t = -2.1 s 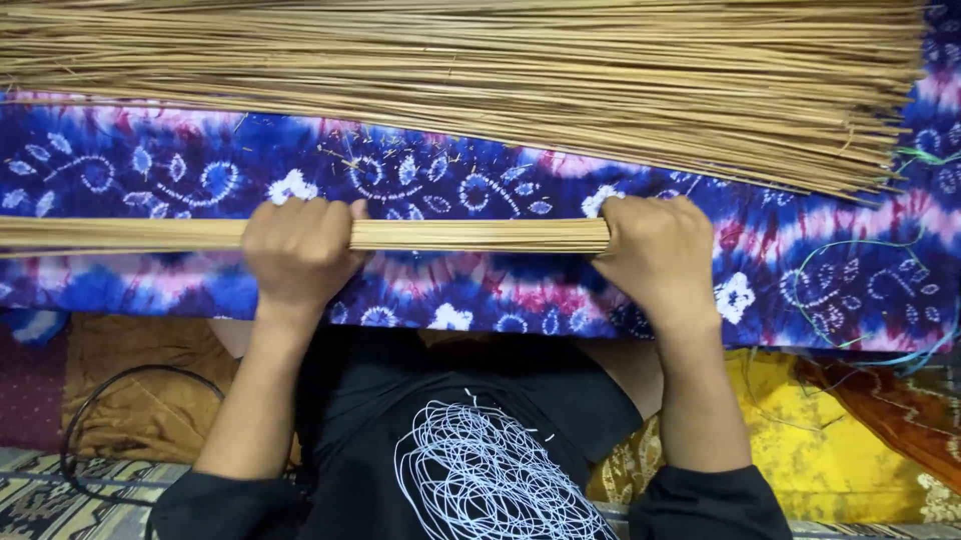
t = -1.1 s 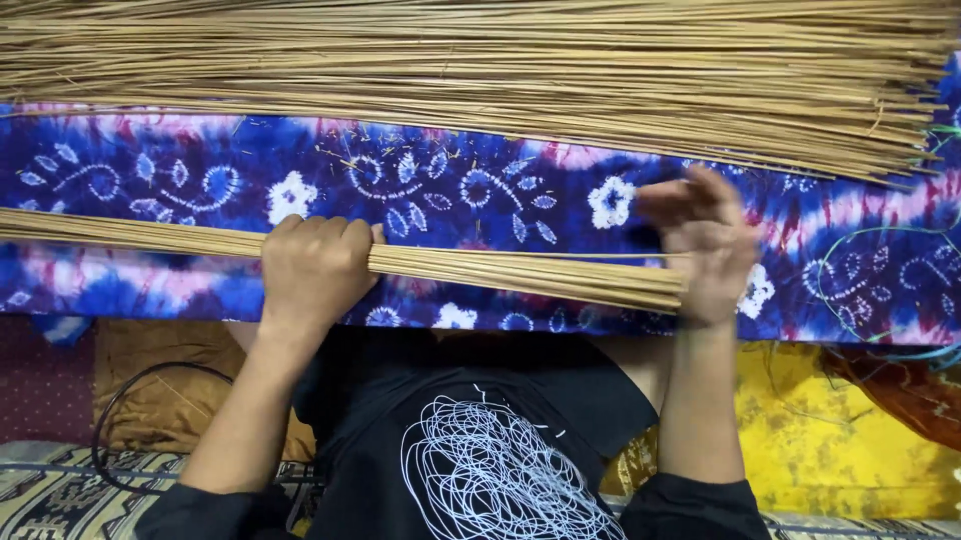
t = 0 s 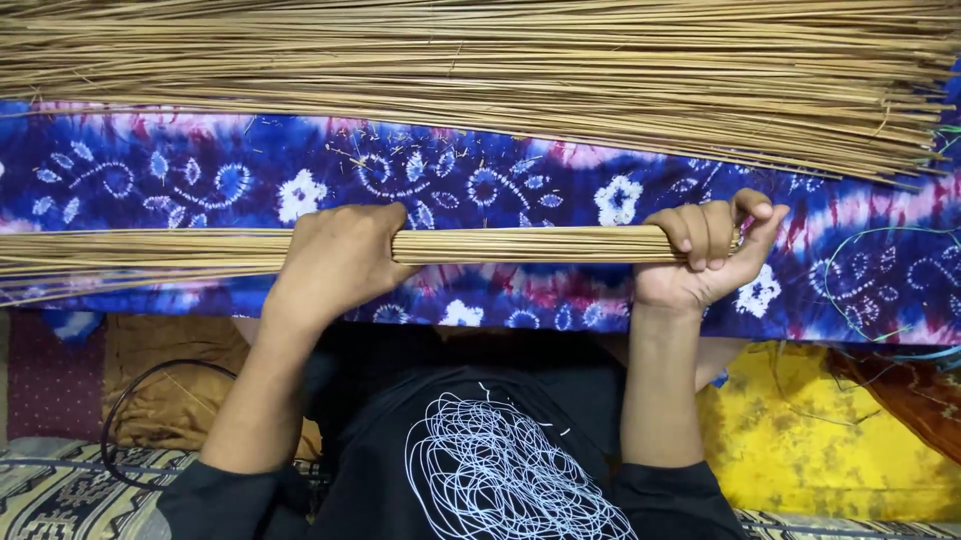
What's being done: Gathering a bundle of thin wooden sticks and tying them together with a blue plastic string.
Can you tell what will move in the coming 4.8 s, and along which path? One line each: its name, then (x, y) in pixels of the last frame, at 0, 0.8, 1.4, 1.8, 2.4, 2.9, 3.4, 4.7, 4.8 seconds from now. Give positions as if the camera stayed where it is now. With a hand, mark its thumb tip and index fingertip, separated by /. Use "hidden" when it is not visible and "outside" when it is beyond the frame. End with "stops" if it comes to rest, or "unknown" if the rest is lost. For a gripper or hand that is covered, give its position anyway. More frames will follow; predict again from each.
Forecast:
small bundle of thin wooden sticks: (396, 247) (376, 234) (373, 231) (355, 231) (364, 226) (357, 223) (358, 226) (348, 241) (348, 241)
thin green plastic string: (880, 229) (880, 229) (880, 229) (880, 229) (880, 229) (880, 229) (880, 229) (880, 229) (876, 252)
left hand: (412, 269)/(386, 248) (362, 211)/(351, 232) (363, 204)/(351, 229) (428, 243)/(391, 226) (425, 241)/(389, 217) (427, 243)/(415, 192) (437, 256)/(424, 196) (707, 246)/(699, 228) (727, 250)/(722, 233)
right hand: (782, 214)/(773, 217) (817, 228)/(695, 145) (554, 268)/(592, 235) (583, 247)/(618, 233) (568, 253)/(583, 209) (571, 256)/(577, 200) (564, 261)/(573, 201) (816, 282)/(807, 272) (840, 292)/(857, 278)

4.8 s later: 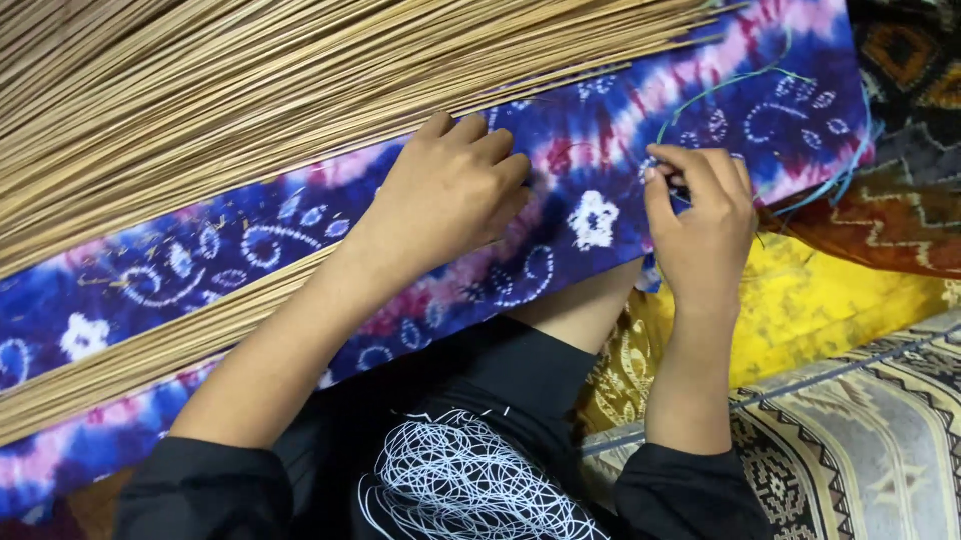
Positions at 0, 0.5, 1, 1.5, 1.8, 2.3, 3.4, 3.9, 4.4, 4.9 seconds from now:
blue plastic string: (841, 177) (841, 177) (841, 177) (841, 177) (865, 180) (816, 223) (268, 208) (334, 214) (332, 263) (304, 241)
thin green plastic string: (683, 108) (650, 149) (592, 149) (729, 138) (800, 113) (770, 99) stops
left hand: (518, 189)/(502, 176) (557, 188)/(555, 161) (577, 180)/(594, 139) (674, 163)/(657, 152) (732, 180)/(716, 164) (778, 193)/(863, 140) (412, 260)/(373, 217) (243, 264)/(160, 220) (292, 292)/(309, 289) (158, 272)/(234, 277)
right hand: (649, 173)/(652, 155) (652, 179)/(660, 180) (639, 169)/(644, 161) (829, 185)/(811, 168) (874, 196)/(890, 189) (818, 203)/(834, 201) (435, 253)/(432, 245) (431, 206)/(428, 219) (383, 260)/(376, 265) (424, 245)/(415, 252)

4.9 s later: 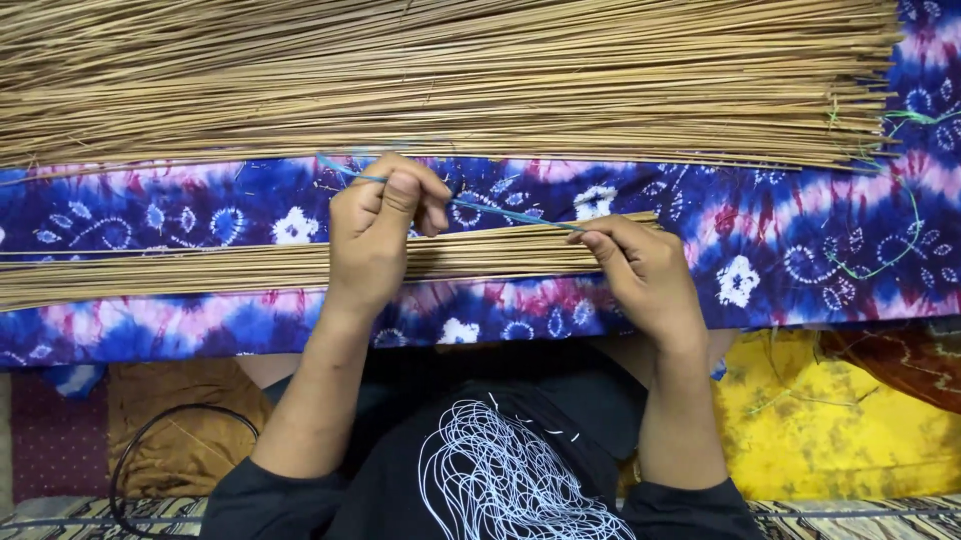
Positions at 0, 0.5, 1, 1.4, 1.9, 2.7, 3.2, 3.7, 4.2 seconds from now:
blue plastic string: (458, 201) (374, 148) (360, 204) (344, 189) (349, 190) (369, 134) (369, 123) (350, 83) (352, 80)
left hand: (411, 167)/(448, 198) (272, 151)/(320, 217) (478, 239)/(489, 235) (418, 226)/(412, 229) (422, 238)/(422, 238) (446, 204)/(446, 203) (399, 184)/(395, 185) (401, 178)/(392, 177) (396, 177)/(389, 177)
right hand: (590, 235)/(573, 240) (677, 196)/(669, 204) (555, 237)/(548, 241) (540, 211)/(532, 217) (530, 195)/(526, 193) (496, 227)/(489, 208) (539, 273)/(526, 223) (538, 256)/(523, 214) (525, 261)/(523, 234)

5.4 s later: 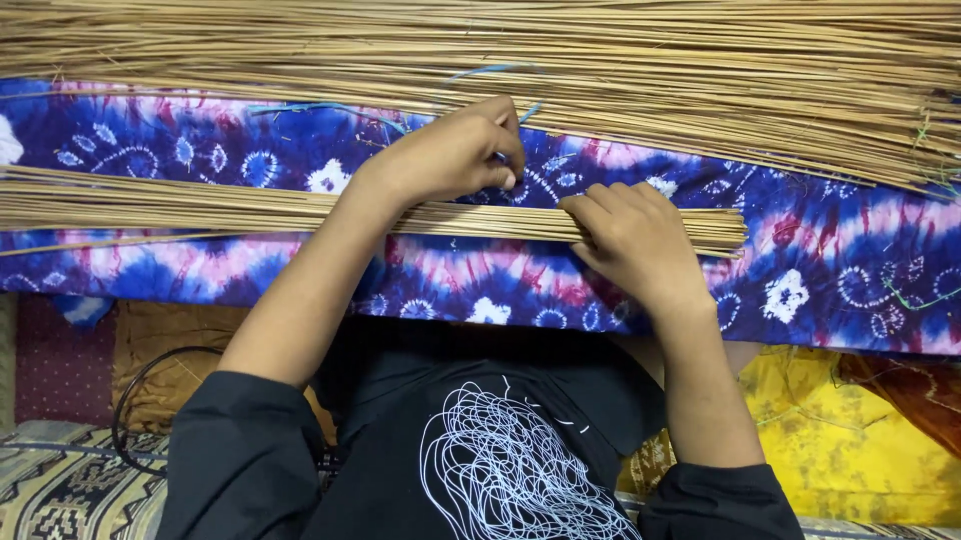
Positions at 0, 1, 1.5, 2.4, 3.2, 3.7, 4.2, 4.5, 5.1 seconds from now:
small bundle of thin wooden sticks: (393, 216) (392, 216) (393, 213) (374, 199) (371, 194) (377, 220) (369, 242) (369, 247) (357, 254)
blue plastic string: (473, 71) (430, 40) (433, 53) (432, 51) (438, 47) (490, 191) (493, 288) (496, 260) (540, 205)
left hand: (513, 184)/(514, 179) (471, 177)/(489, 154) (484, 175)/(474, 185) (486, 262)/(503, 236) (550, 285)/(506, 219) (499, 330)/(509, 331) (453, 264)/(455, 248) (450, 204)/(449, 190) (480, 144)/(480, 115)
right hand: (578, 243)/(570, 204) (587, 239)/(576, 200) (582, 237)/(560, 197) (581, 222)/(557, 183) (574, 222)/(555, 181) (580, 254)/(560, 211) (565, 253)/(553, 221) (560, 274)/(552, 230) (507, 294)/(510, 290)

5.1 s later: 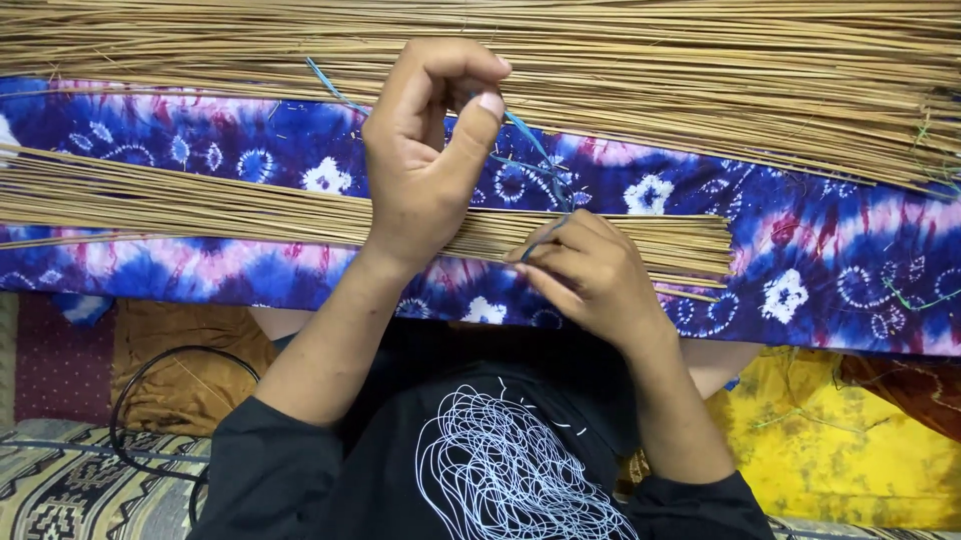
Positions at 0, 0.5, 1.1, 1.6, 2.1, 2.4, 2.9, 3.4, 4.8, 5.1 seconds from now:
small bundle of thin wooden sticks: (368, 222) (368, 222) (375, 218) (383, 214) (385, 216) (388, 219) (391, 210) (398, 200) (400, 198) (394, 206)
blue plastic string: (553, 172) (560, 182) (522, 220) (522, 141) (550, 138) (550, 138) (555, 132) (556, 156) (512, 166) (567, 225)
left hand: (495, 105)/(497, 73) (560, 225)/(562, 204) (502, 176)/(507, 179) (498, 185)/(504, 186) (487, 179)/(497, 178) (483, 176)/(500, 170) (489, 173)/(499, 169) (500, 162)/(499, 170) (550, 260)/(548, 268) (558, 208)/(558, 210)
right hand: (518, 269)/(520, 264) (552, 221)/(553, 232) (582, 257)/(589, 194) (580, 260)/(599, 219) (578, 264)/(601, 229) (581, 263)/(604, 233) (598, 259)/(586, 205) (602, 236)/(586, 189) (594, 219)/(576, 188) (590, 226)/(572, 192)

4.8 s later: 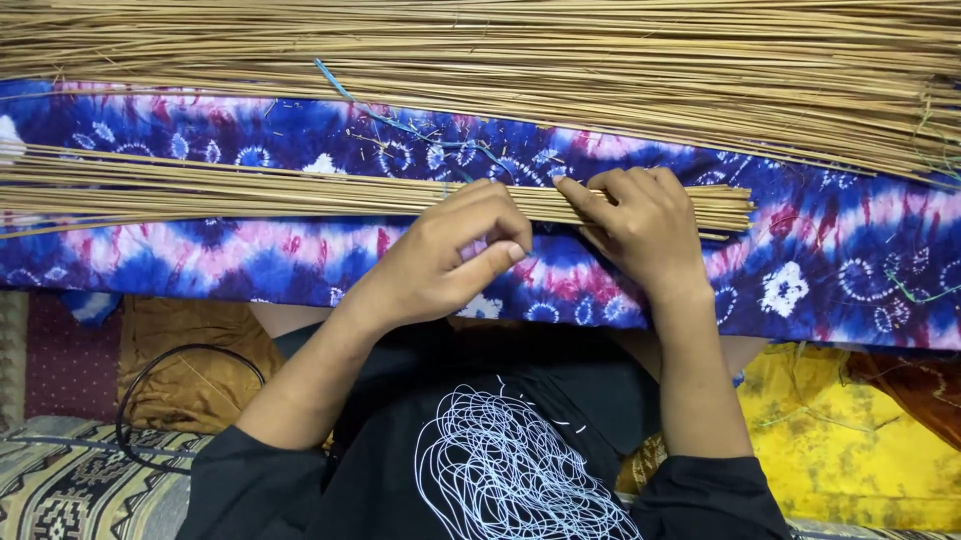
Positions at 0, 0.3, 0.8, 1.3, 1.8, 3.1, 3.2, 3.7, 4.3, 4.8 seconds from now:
small bundle of thin wooden sticks: (390, 197) (384, 204) (387, 212) (372, 215) stops
blue plastic string: (488, 158) (536, 208) (513, 197) (546, 186) (524, 179) (507, 161) (509, 176) (506, 195) (494, 186) (510, 165)
left hand: (527, 246)/(526, 256) (526, 192)/(527, 194) (511, 158)/(514, 150) (542, 156)/(548, 143) (489, 171)/(493, 151) (498, 161)/(498, 139) (499, 181)/(496, 142) (488, 204)/(497, 195) (487, 160)/(491, 170) (508, 166)/(509, 170)
right hand: (581, 215)/(561, 184) (575, 221)/(556, 187) (550, 244)/(555, 192) (511, 236)/(511, 222) (511, 224)/(517, 224) (527, 169)/(533, 171) (513, 181)/(521, 177) (517, 191)/(515, 184) (506, 195)/(502, 194) (526, 165)/(525, 163)

